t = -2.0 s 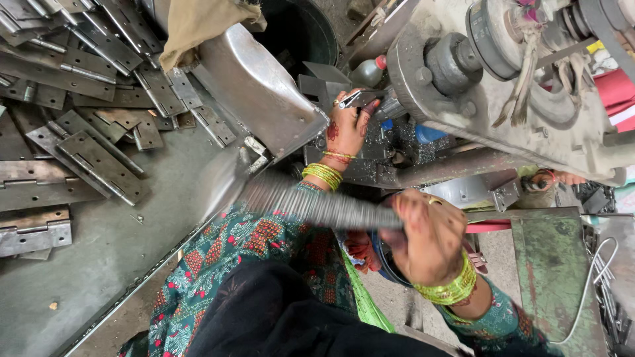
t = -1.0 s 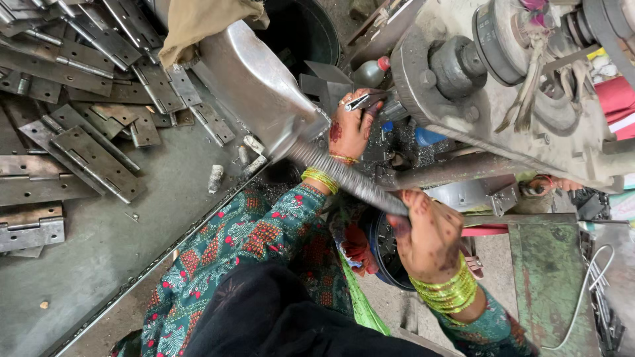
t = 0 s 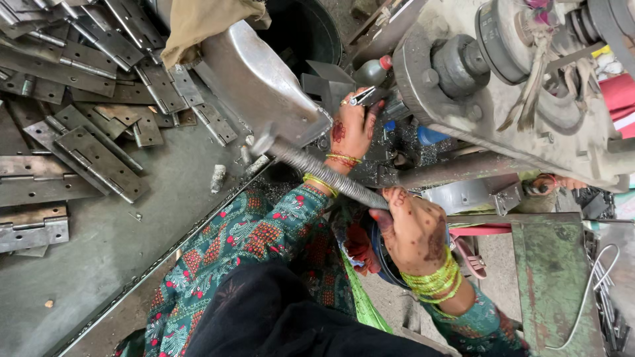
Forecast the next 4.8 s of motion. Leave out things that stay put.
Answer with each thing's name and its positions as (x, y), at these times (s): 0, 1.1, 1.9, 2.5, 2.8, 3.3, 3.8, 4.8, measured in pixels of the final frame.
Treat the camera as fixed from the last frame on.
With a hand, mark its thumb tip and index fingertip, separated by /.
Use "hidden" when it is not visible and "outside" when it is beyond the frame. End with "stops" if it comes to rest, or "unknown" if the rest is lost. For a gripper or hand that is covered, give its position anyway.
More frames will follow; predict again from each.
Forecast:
large threaded steel bolt: (327, 177) (322, 185) (353, 181) (387, 121) (385, 163) (354, 181) (335, 318) (304, 246)
folded silver steel hinge: (367, 96) (367, 95) (357, 94) (362, 101) (334, 78) (365, 94) (373, 95) (374, 97)
left hand: (377, 104)/(378, 92) (380, 101)/(382, 92) (374, 105)/(370, 99) (372, 109)/(365, 99) (363, 110)/(355, 83) (385, 101)/(387, 95) (383, 106)/(382, 97) (384, 105)/(387, 95)
right hand: (375, 211)/(387, 196) (377, 216)/(390, 200) (390, 215)/(397, 203) (405, 151)/(412, 149) (418, 208)/(425, 199) (391, 216)/(397, 207) (388, 187)/(404, 173) (392, 230)/(409, 204)

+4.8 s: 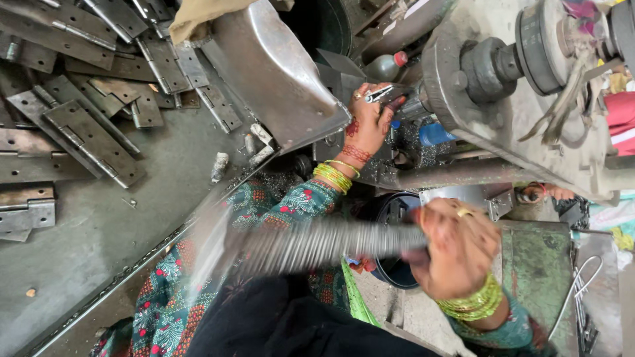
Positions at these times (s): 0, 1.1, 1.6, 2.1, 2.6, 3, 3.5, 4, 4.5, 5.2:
large threaded steel bolt: (313, 246) (414, 214) (397, 212) (422, 234) (413, 219) (361, 163) (395, 132) (369, 171) (374, 180) (349, 197)
folded silver steel hinge: (385, 94) (396, 60) (395, 41) (387, 147) (382, 94) (390, 101) (394, 101) (393, 109) (383, 115) (274, 179)
left hand: (395, 103)/(399, 93) (401, 100)/(397, 87) (386, 80)/(373, 67) (398, 146)/(408, 131) (393, 103)/(388, 89) (395, 104)/(405, 85) (388, 108)/(395, 89) (397, 109)/(406, 86) (376, 112)/(380, 99) (285, 187)/(286, 184)
right hand: (406, 235)/(424, 209) (430, 250)/(433, 243) (415, 249)/(422, 238) (429, 267)/(430, 259) (426, 254)/(425, 246) (395, 209)/(405, 194) (415, 177)/(426, 169) (400, 208)/(412, 196) (405, 221)/(405, 207) (333, 212)/(331, 209)

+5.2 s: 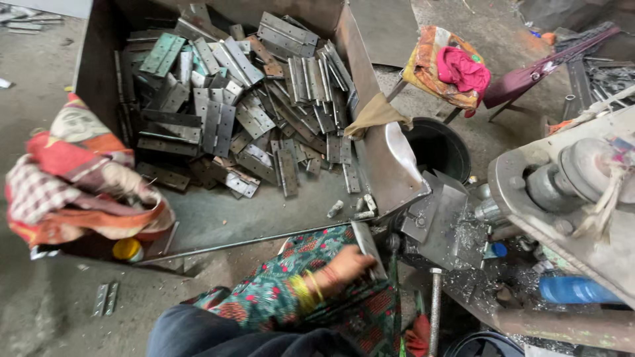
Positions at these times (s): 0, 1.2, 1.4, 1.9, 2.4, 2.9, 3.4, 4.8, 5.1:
large threaded steel bolt: (435, 312) (368, 290) (368, 281) (370, 280) (370, 279) (400, 262) (358, 273) (349, 196) (352, 198)
folded silver steel hinge: (368, 252) (275, 199) (278, 203) (272, 200) (241, 194) (310, 168) (328, 182) stops
left hand: (373, 256)/(376, 258) (281, 216)/(270, 208) (284, 217)/(275, 210) (277, 214)/(268, 207) (245, 193)/(235, 200) (303, 168)/(306, 178) (242, 221)/(248, 215) (211, 252)/(215, 248) (253, 259)/(243, 245)
right hand: (413, 319)/(411, 317) (390, 304)/(390, 305) (379, 304)/(376, 305) (370, 310)/(360, 304) (374, 299)/(364, 301) (400, 272)/(396, 283) (360, 288)/(355, 297) (350, 225)/(346, 223) (347, 236)/(345, 227)

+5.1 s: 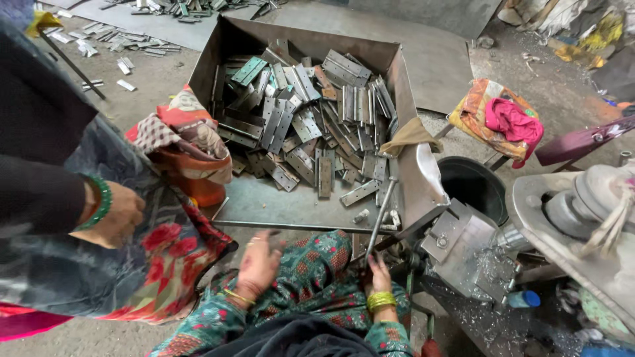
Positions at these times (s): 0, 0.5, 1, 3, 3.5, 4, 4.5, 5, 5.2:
large threaded steel bolt: (381, 218) (381, 227) (380, 227) (364, 223) (378, 226) (378, 226) (382, 220) (380, 271) (397, 321)
folded dark steel hinge: (324, 177) (324, 177) (324, 177) (324, 177) (324, 177) (324, 177) (324, 177) (300, 160) (306, 179)
left hand: (280, 247)/(274, 233) (311, 260)/(305, 237) (312, 260)/(307, 238) unknown
right hand: (370, 254)/(370, 246) (380, 259)/(375, 257) (377, 261)/(376, 254) (351, 282)/(349, 278) outside outside (369, 249)/(394, 239) (373, 313)/(385, 299) outside/(398, 349)

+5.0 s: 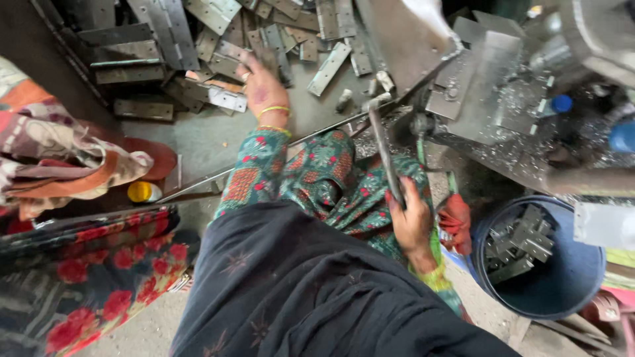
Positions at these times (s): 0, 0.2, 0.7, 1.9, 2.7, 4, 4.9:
large threaded steel bolt: (385, 154) (418, 196) (463, 211) (439, 118) (512, 144) (395, 252) (410, 250)
folded dark steel hinge: (236, 57) (258, 75) (405, 115) (516, 57) (519, 61) (528, 55) (523, 56)
left hand: (263, 76)/(241, 50) (274, 91)/(256, 91) (399, 131)/(400, 128) (529, 68)/(541, 42) (529, 74)/(526, 56) (534, 70)/(542, 48) (535, 68)/(534, 44)
right hand: (390, 197)/(399, 178) (415, 233)/(423, 216) (446, 251)/(457, 236) (475, 178)/(487, 152) (528, 207)/(543, 188) (491, 190)/(496, 179) (494, 174)/(514, 157)

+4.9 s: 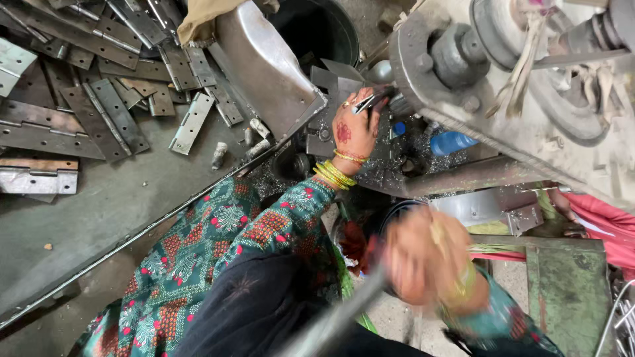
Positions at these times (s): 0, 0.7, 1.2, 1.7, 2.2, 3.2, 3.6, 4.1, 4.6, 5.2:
large threaded steel bolt: (337, 315) (284, 248) (383, 146) (297, 324) (347, 238) (340, 265) (357, 258) (387, 208) (202, 245) (370, 163)
folded dark steel hinge: (371, 100) (370, 94) (345, 90) (371, 100) (336, 104) (323, 154) (346, 98) (367, 99) (364, 102) (352, 98)
left hand: (380, 107)/(374, 89) (383, 101)/(377, 99) (362, 111)/(347, 120) (381, 104)/(374, 92) (347, 125)/(334, 130) (333, 175)/(331, 162) (367, 108)/(359, 107) (375, 103)/(372, 91) (374, 107)/(370, 90) (363, 117)/(356, 106)
right hand: (383, 210)/(394, 192) (381, 254)/(395, 226) (418, 196)/(425, 189) (375, 229)/(390, 210) (374, 282)/(374, 276) (343, 303)/(337, 307) (360, 298)/(356, 301) (392, 254)/(389, 255) (329, 236)/(348, 206) (400, 211)/(408, 200)

